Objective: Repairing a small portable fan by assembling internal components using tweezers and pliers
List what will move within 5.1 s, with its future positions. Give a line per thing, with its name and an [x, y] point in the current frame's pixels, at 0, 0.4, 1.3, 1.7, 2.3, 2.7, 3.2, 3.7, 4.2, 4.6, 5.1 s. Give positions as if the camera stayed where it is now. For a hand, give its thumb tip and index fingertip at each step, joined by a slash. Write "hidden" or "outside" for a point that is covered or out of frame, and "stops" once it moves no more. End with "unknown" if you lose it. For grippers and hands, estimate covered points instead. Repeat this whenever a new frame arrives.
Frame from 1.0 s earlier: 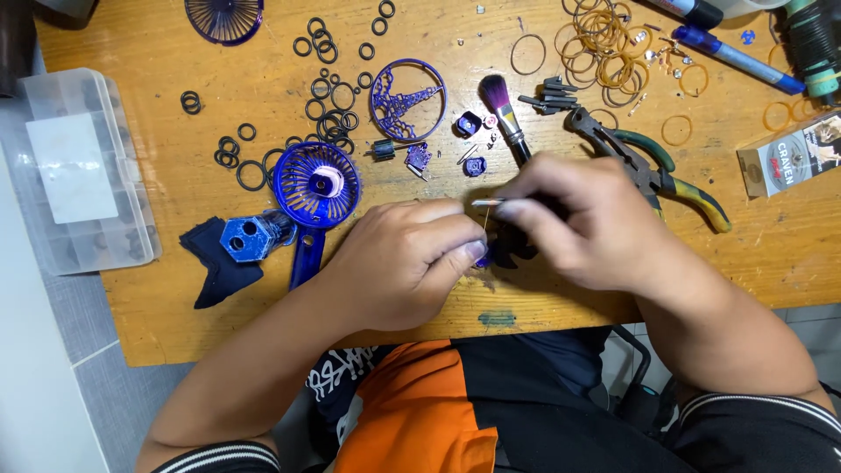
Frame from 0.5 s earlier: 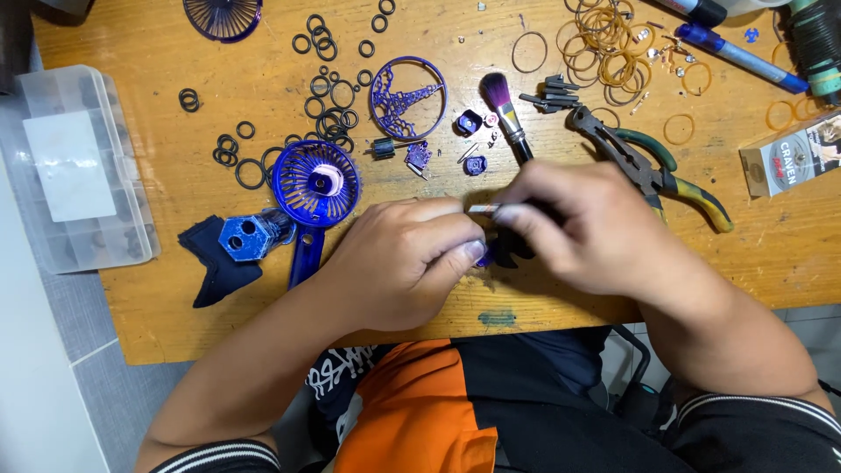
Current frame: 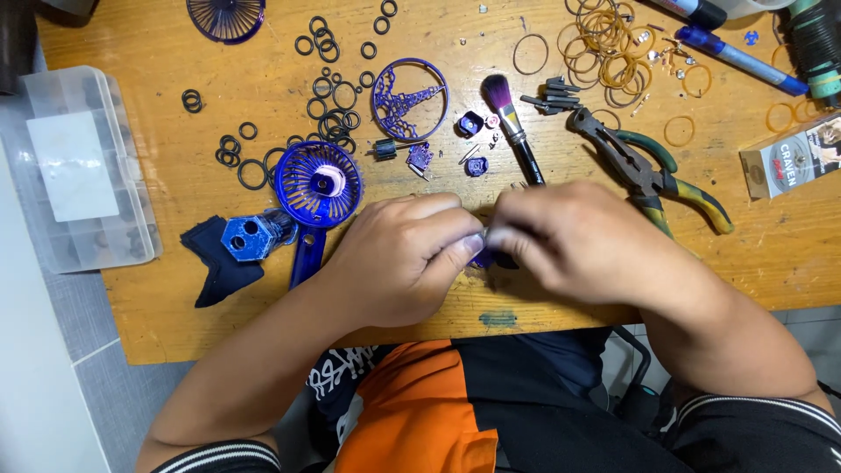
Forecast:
metal tweezers wrapped with copper wire: [481, 237] [477, 261] [502, 226] [496, 254] [486, 236] [512, 237] [503, 190] [500, 192] [494, 191] [500, 184] [499, 200]
left hand: [476, 244]/[467, 246] [475, 241]/[467, 244] [473, 242]/[465, 245] [476, 246]/[466, 258] [468, 234]/[459, 242] [483, 235]/[492, 245] [483, 220]/[498, 221] [478, 220]/[488, 214] [471, 211]/[479, 183] [471, 204]/[465, 180] [472, 206]/[480, 189]
right hand: [492, 242]/[504, 240] [497, 257]/[506, 255] [517, 233]/[513, 233] [513, 247]/[504, 258] [521, 228]/[503, 236] [523, 241]/[516, 244] [511, 203]/[521, 184] [508, 207]/[487, 176] [509, 201]/[498, 181] [515, 198]/[516, 179] [518, 201]/[513, 196]

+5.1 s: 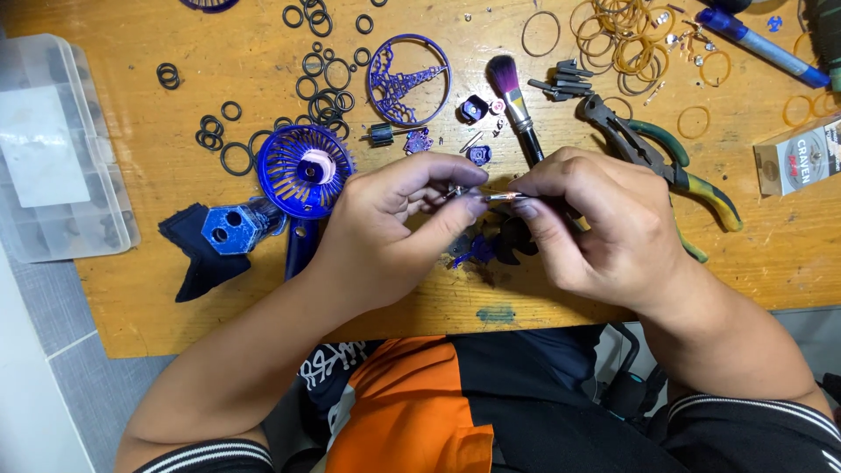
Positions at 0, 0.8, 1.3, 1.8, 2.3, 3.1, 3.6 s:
metal tweezers wrapped with copper wire: [503, 196] [493, 215] [494, 215] [497, 194] [501, 227] [495, 198] hidden
left hand: [474, 201]/[483, 183] [495, 222]/[497, 201] [492, 223]/[491, 206] [487, 214]/[490, 207] [479, 227]/[488, 223] [483, 227]/[492, 221] [486, 229]/[493, 222]
right hand: [524, 197]/[518, 191] [513, 213]/[506, 200] [516, 210]/[507, 199] [521, 196]/[522, 188] [518, 231]/[510, 226] [522, 207]/[529, 206] [518, 202]/[530, 197]

